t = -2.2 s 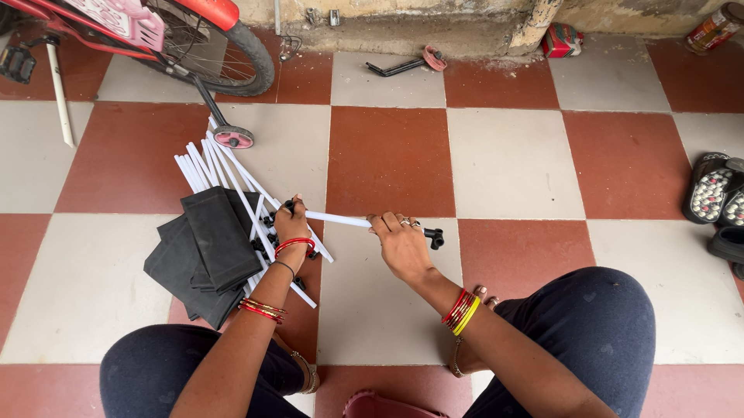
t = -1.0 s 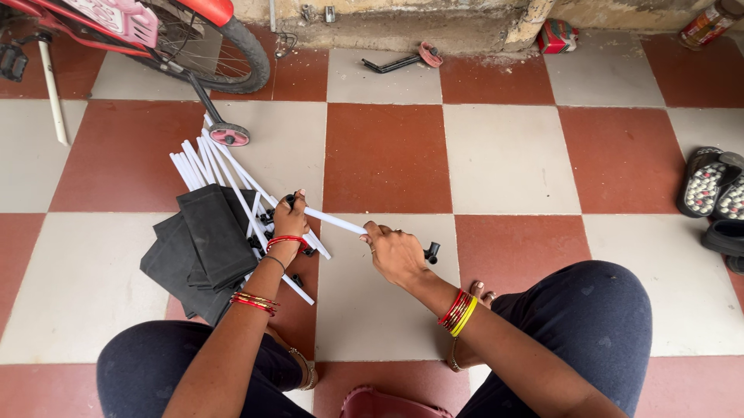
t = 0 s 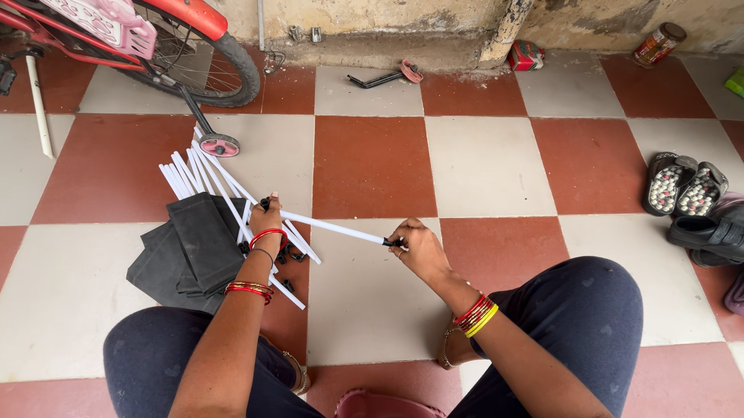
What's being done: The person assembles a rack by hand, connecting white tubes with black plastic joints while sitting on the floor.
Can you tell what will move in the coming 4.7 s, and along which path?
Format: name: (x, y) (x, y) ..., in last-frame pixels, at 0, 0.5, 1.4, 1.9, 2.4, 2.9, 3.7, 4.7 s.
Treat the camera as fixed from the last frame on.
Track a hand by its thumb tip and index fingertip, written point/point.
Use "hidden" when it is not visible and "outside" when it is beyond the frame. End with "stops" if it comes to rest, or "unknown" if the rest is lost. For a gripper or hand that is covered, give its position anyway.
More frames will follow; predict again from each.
white tube with black joints on both ends: (334, 228) (350, 232) (365, 249) (362, 248) (360, 248) (359, 247) (357, 244) (363, 254)
short white tube: hidden (293, 230) (293, 230) (293, 230) (293, 230) (292, 231) (319, 234) (365, 236)
left hand: (276, 193)/(275, 207) (314, 236)/(305, 235) (334, 282)/(333, 282) (329, 273)/(318, 255) (326, 272)/(316, 255) (329, 267)/(316, 248) (332, 259)/(313, 266) (363, 274)/(367, 272)
right hand: (392, 250)/(392, 243) (384, 274)/(387, 267) (374, 292)/(374, 286) (364, 293)/(364, 287) (368, 290)/(363, 282) (366, 277)/(360, 274) (363, 275)/(355, 269) (368, 257)/(371, 255)

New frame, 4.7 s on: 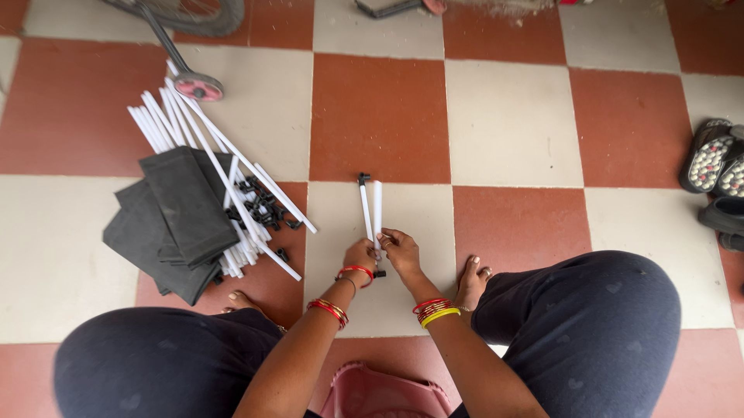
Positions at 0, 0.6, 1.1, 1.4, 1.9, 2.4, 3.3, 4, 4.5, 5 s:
white tube with black joints on both ends: (367, 218) (367, 218) (367, 218) (367, 218) (379, 228) (377, 230) (374, 226) (373, 224) (366, 214) (336, 192)
short white tube: (378, 212) (400, 269) (395, 285) (397, 283) (405, 279) hidden hidden hidden (389, 264) (363, 260)
left hand: (372, 250)/(376, 248) (356, 277)/(355, 277) (363, 278)/(359, 279) (365, 276)/(359, 278) (366, 277)/(360, 278) (366, 281)/(361, 282) (367, 280)/(362, 281) (370, 275)/(366, 278) (367, 271)/(365, 267) (325, 225)/(338, 246)
right hand: (380, 236)/(382, 233) (399, 268)/(406, 268) (394, 288)/(400, 285) (397, 286)/(401, 283) (402, 281)/(411, 278) (392, 279)/(401, 271) (393, 273)/(399, 268) (392, 276)/(397, 276) (389, 266)/(398, 265) (375, 262)/(378, 263)

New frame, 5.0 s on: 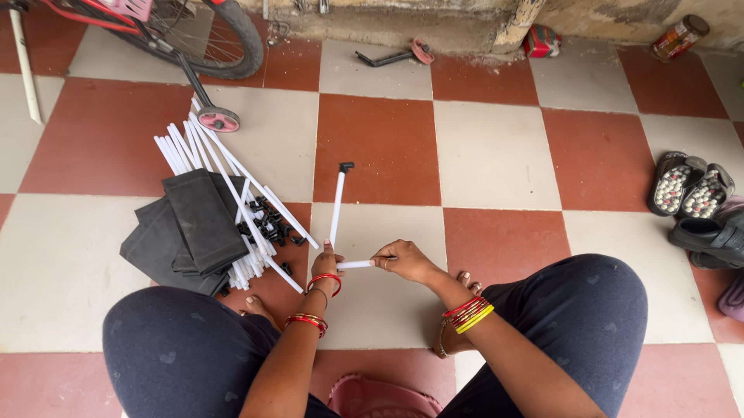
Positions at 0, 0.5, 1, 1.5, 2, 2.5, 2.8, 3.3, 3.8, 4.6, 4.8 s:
white tube with black joints on both ends: (336, 212) (336, 194) (351, 199) (345, 202) (346, 203) (352, 210) (352, 217) (377, 219) (388, 231) (385, 222) (384, 222)
short white tube: (363, 264) (365, 249) (365, 260) (364, 256) (360, 252) (369, 250) (362, 242) (325, 227) (321, 225) (311, 190) (309, 190)
left hand: (327, 238)/(338, 258) (325, 221)/(331, 241) (326, 221)/(332, 246) (326, 221)/(335, 245) (323, 219)/(326, 238) (331, 226)/(336, 245) (328, 233)/(333, 246) (339, 236)/(338, 249) (348, 244)/(345, 256) (334, 221)/(330, 228) (331, 222)/(323, 223)
right hand: (374, 264)/(376, 266) (378, 256)/(375, 242) (384, 269)/(373, 263) (371, 250)/(371, 253) (379, 261)/(378, 256) (379, 245)/(379, 260) (396, 201)/(400, 207) (440, 200)/(440, 202) (443, 204)/(439, 198) (451, 201)/(440, 201) (449, 202)/(437, 203)

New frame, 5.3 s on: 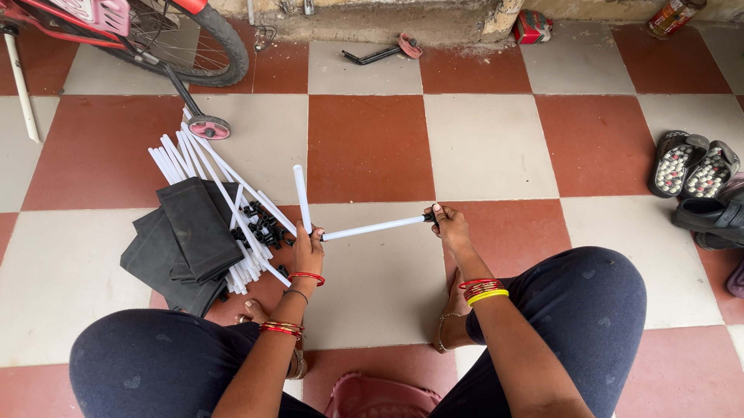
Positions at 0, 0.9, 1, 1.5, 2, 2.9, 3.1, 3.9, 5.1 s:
short white tube: (302, 199) (302, 186) (333, 174) (360, 160) (380, 163) (364, 177) stops
left hand: (320, 228)/(314, 233) (317, 234)/(289, 229) (318, 245)/(292, 238) (345, 269)/(332, 260) (360, 284)/(359, 282) (365, 290)/(364, 290) (361, 287)/(362, 289) (288, 266)/(291, 267) (283, 256)/(289, 255)
right hand: (436, 204)/(426, 214) (422, 228)/(421, 223) (418, 232)/(421, 228) (398, 254)/(402, 251) (392, 270)/(389, 264) (395, 280)/(384, 266) (388, 279)/(380, 260) (320, 272)/(317, 259) (311, 273)/(310, 267)

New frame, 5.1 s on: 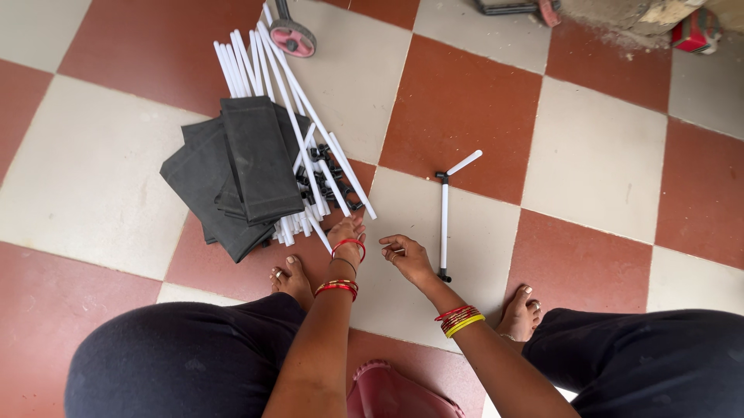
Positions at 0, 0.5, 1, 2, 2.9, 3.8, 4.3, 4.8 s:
short white tube: (335, 189) (395, 195) (471, 228) (474, 285) (467, 284) hidden hidden hidden
left hand: (349, 218)/(355, 217) (397, 235)/(406, 235) (461, 271)/(467, 276) (424, 279)/(430, 279) stops
right hand: (384, 252)/(382, 244) (427, 243)/(424, 236) (471, 249)/(471, 237) (478, 287)/(478, 285) (471, 286)/(474, 284) (461, 284)/(462, 278) stops

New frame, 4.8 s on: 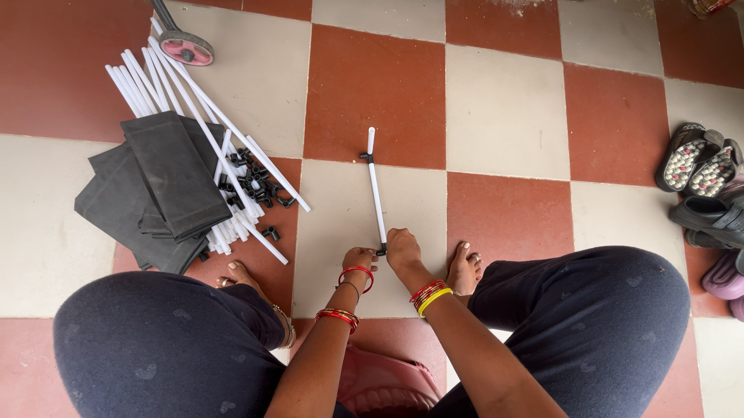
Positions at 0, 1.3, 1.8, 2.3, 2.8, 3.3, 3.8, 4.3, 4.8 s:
white tube with black joints on both ends: (377, 203) (366, 186) (341, 169) (332, 153) (341, 143) (354, 151) (339, 147) (361, 148) (335, 144)
short white tube: (371, 140) (388, 107) (384, 90) (386, 80) (405, 72) (422, 89) (404, 82) (436, 86) (386, 58)
short white tube: hidden (395, 234) (389, 231) (385, 223) (383, 223) (390, 230) (381, 220) (391, 228) (391, 218)
left hand: (368, 253)/(374, 253) (339, 218)/(340, 225) (339, 201)/(345, 219) (335, 191)/(337, 211) (333, 184)/(332, 204) (345, 193)/(344, 206) (331, 184)/(332, 200) (350, 189)/(348, 202) (340, 191)/(343, 202)
right hand: (397, 249)/(397, 244) (398, 236)/(399, 233) (396, 234)/(390, 229) (398, 227)/(394, 220) (404, 232)/(390, 215) (398, 222)/(393, 243) (401, 226)/(400, 220) (406, 230)/(401, 243) (411, 218)/(418, 217)

